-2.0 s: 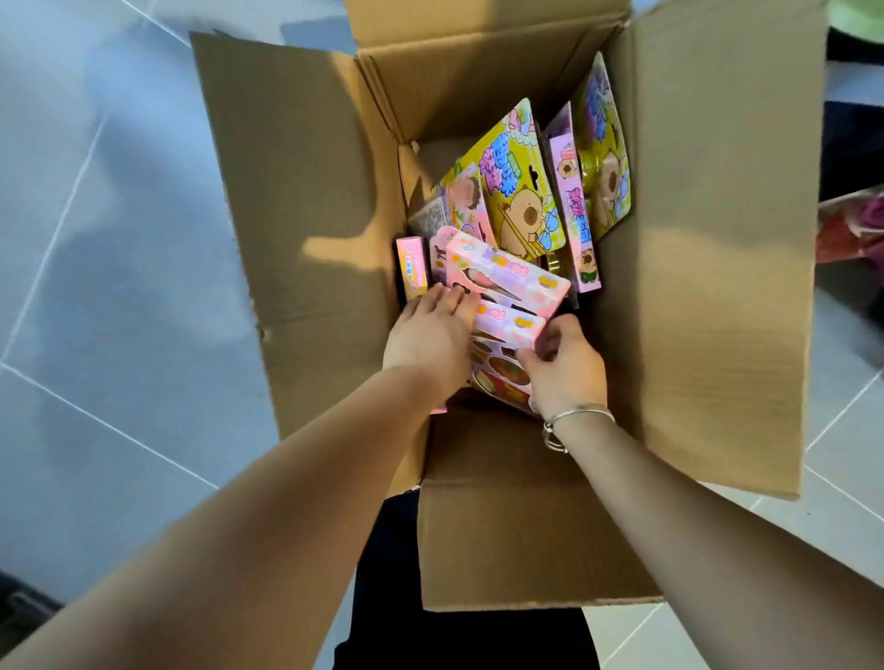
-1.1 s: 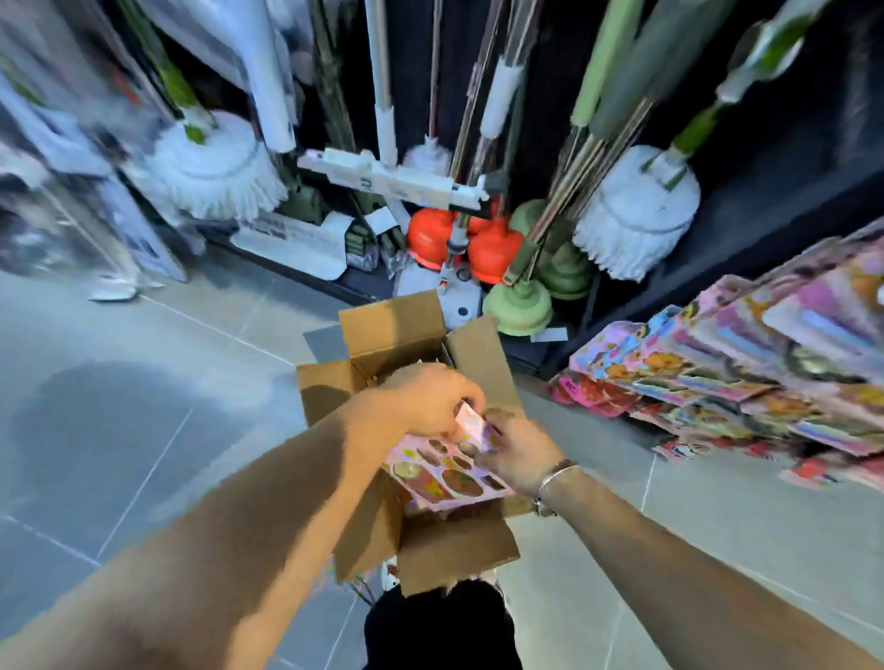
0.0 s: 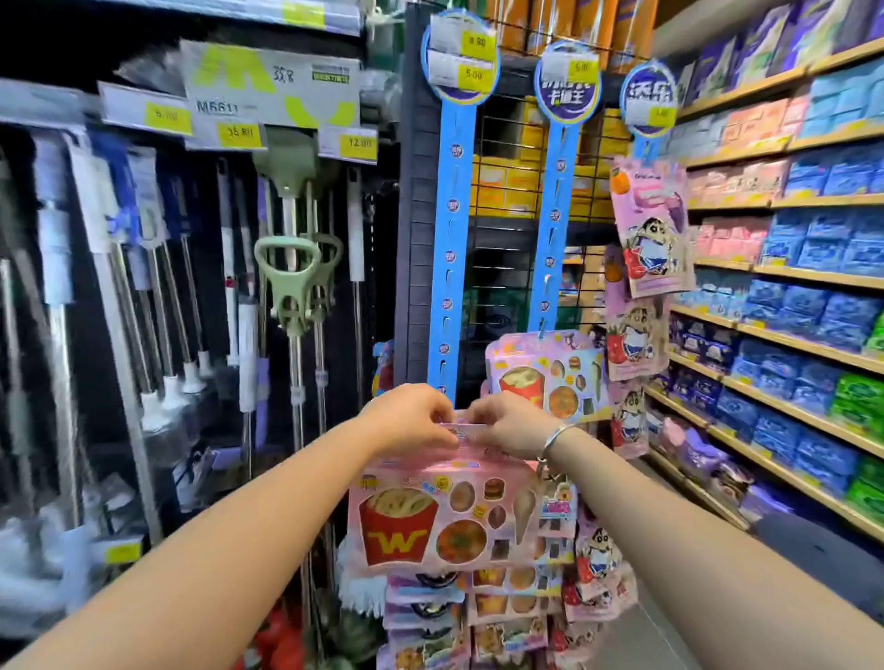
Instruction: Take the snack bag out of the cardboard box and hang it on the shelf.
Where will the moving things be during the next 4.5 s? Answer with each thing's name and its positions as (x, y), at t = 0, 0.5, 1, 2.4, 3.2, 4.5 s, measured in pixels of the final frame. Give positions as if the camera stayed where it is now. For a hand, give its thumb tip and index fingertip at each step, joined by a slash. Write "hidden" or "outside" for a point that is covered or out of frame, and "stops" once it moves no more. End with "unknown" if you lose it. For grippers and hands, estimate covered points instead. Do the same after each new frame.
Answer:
pink fries-and-pizza candy pack: (442, 507) (557, 371) (566, 322) (562, 331) (550, 341) (550, 341)
left hand: (460, 439)/(451, 436) (546, 317)/(553, 319) (548, 264)/(549, 267) (544, 266)/(531, 259) (506, 278)/(491, 272) outside
right hand: (457, 433)/(466, 441) (558, 310)/(554, 317) (558, 268)/(559, 277) (553, 271)/(542, 275) (536, 264)/(529, 259) outside

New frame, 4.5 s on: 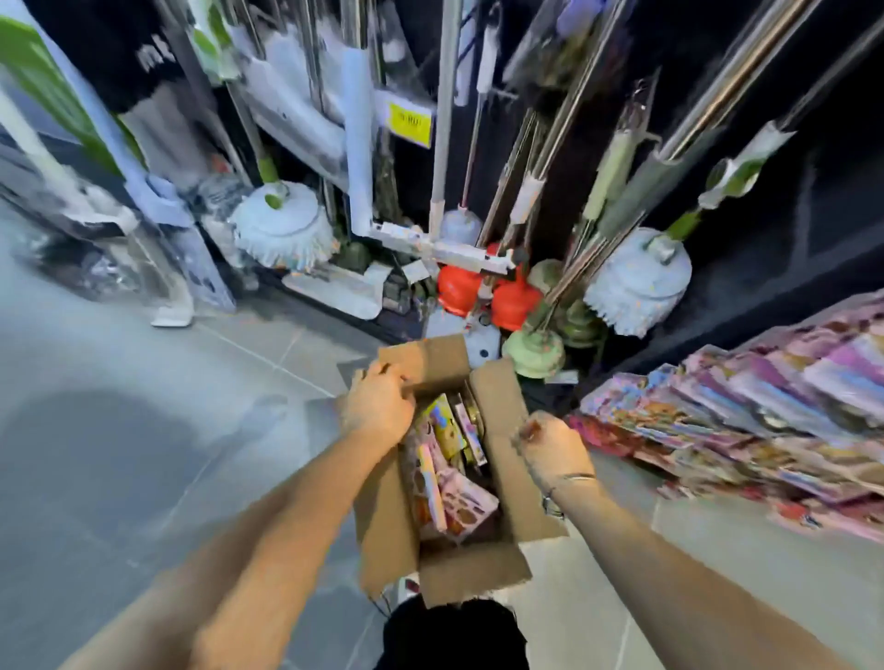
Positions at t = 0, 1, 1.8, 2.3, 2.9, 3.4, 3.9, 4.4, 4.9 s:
pink fries-and-pizza candy pack: (466, 503) (457, 498) (473, 481) (513, 442) (845, 342) outside hidden hidden hidden
left hand: (405, 396)/(409, 380) (435, 486)/(443, 464) (455, 480)/(455, 438) (522, 438)/(513, 390) outside unknown
right hand: (516, 440)/(519, 441) (466, 491)/(466, 480) (487, 475)/(499, 474) (574, 470)/(563, 434) outside unknown

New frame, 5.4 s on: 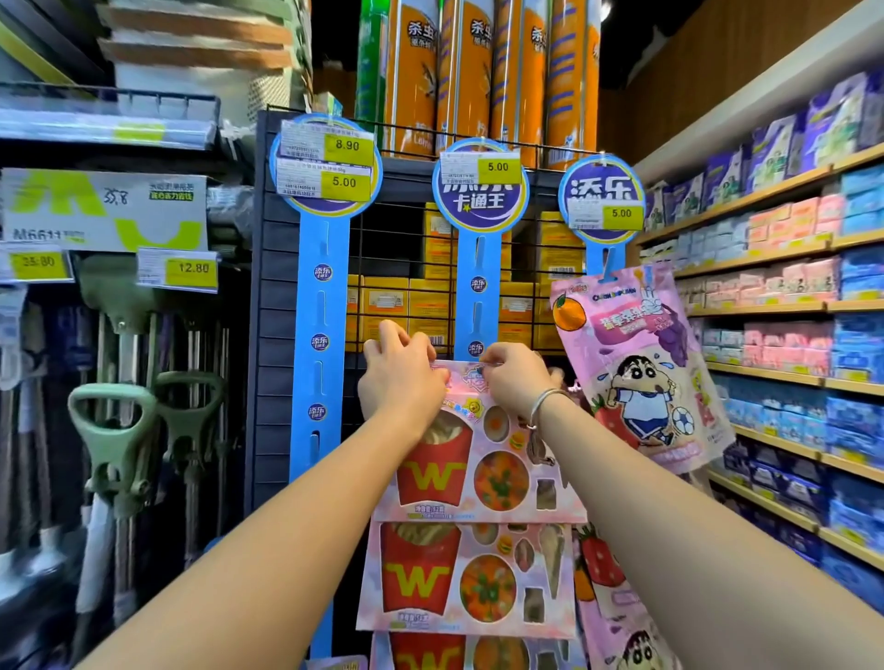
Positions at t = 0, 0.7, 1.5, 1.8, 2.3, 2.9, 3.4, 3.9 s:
pink fries-and-pizza candy pack: (481, 453) (477, 459) (477, 453) (477, 454) (485, 465) (493, 470) stops
left hand: (448, 359)/(427, 348) (444, 362)/(425, 353) (449, 352)/(429, 343) (445, 353)/(427, 345) (442, 373)/(421, 366) (355, 395)/(343, 382) outside outside
right hand: (490, 368)/(473, 363) (479, 377)/(467, 388) (489, 369)/(481, 374) (480, 376)/(477, 377) (489, 380)/(480, 377) (382, 371)/(375, 353) outside outside

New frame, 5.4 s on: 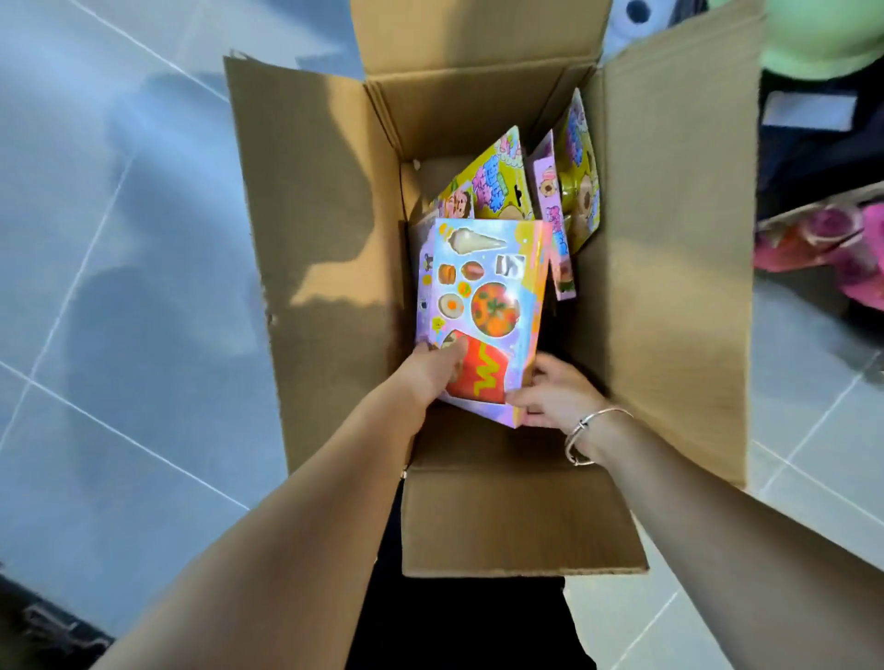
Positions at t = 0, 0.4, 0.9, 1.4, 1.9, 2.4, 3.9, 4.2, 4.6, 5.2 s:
purple-blue fries-and-pizza candy pack: (478, 318) (872, 343) hidden hidden hidden hidden hidden hidden hidden hidden
left hand: (480, 330)/(451, 345) (672, 285)/(666, 266) unknown
right hand: (506, 400)/(502, 372) (756, 604)/(736, 498) unknown

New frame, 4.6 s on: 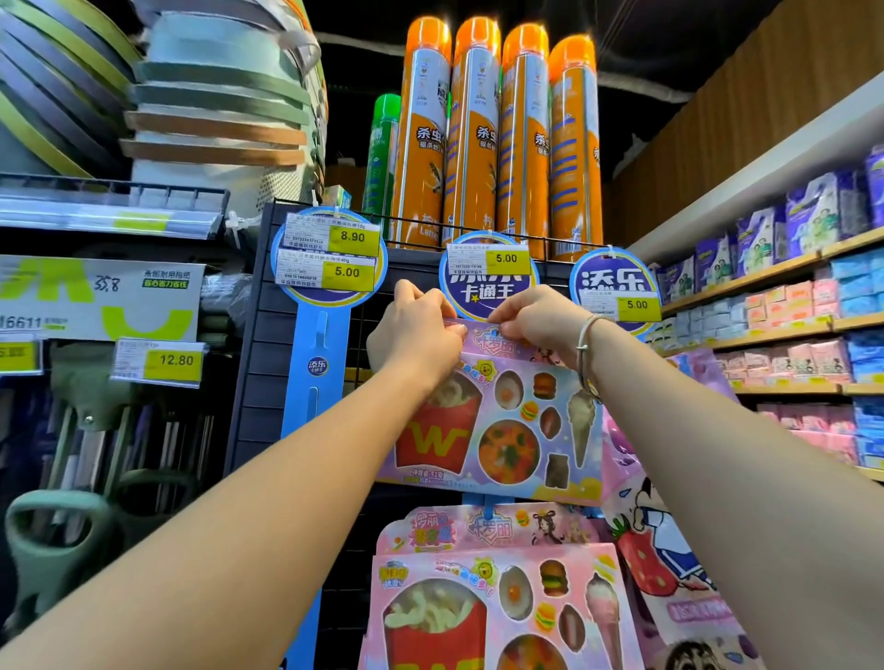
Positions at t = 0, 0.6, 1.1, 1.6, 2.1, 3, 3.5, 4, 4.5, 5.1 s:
purple-blue fries-and-pizza candy pack: (495, 419) (481, 420) (485, 421) (497, 443) (503, 434) stops
left hand: (462, 315)/(444, 308) (450, 315)/(437, 307) (459, 311)/(442, 306) (450, 338)/(437, 337) (397, 360)/(389, 345) outside unknown
right hand: (505, 325)/(484, 324) (493, 324)/(480, 326) (507, 330)/(479, 313) (502, 352)/(499, 328) (452, 346)/(463, 320) outside unknown

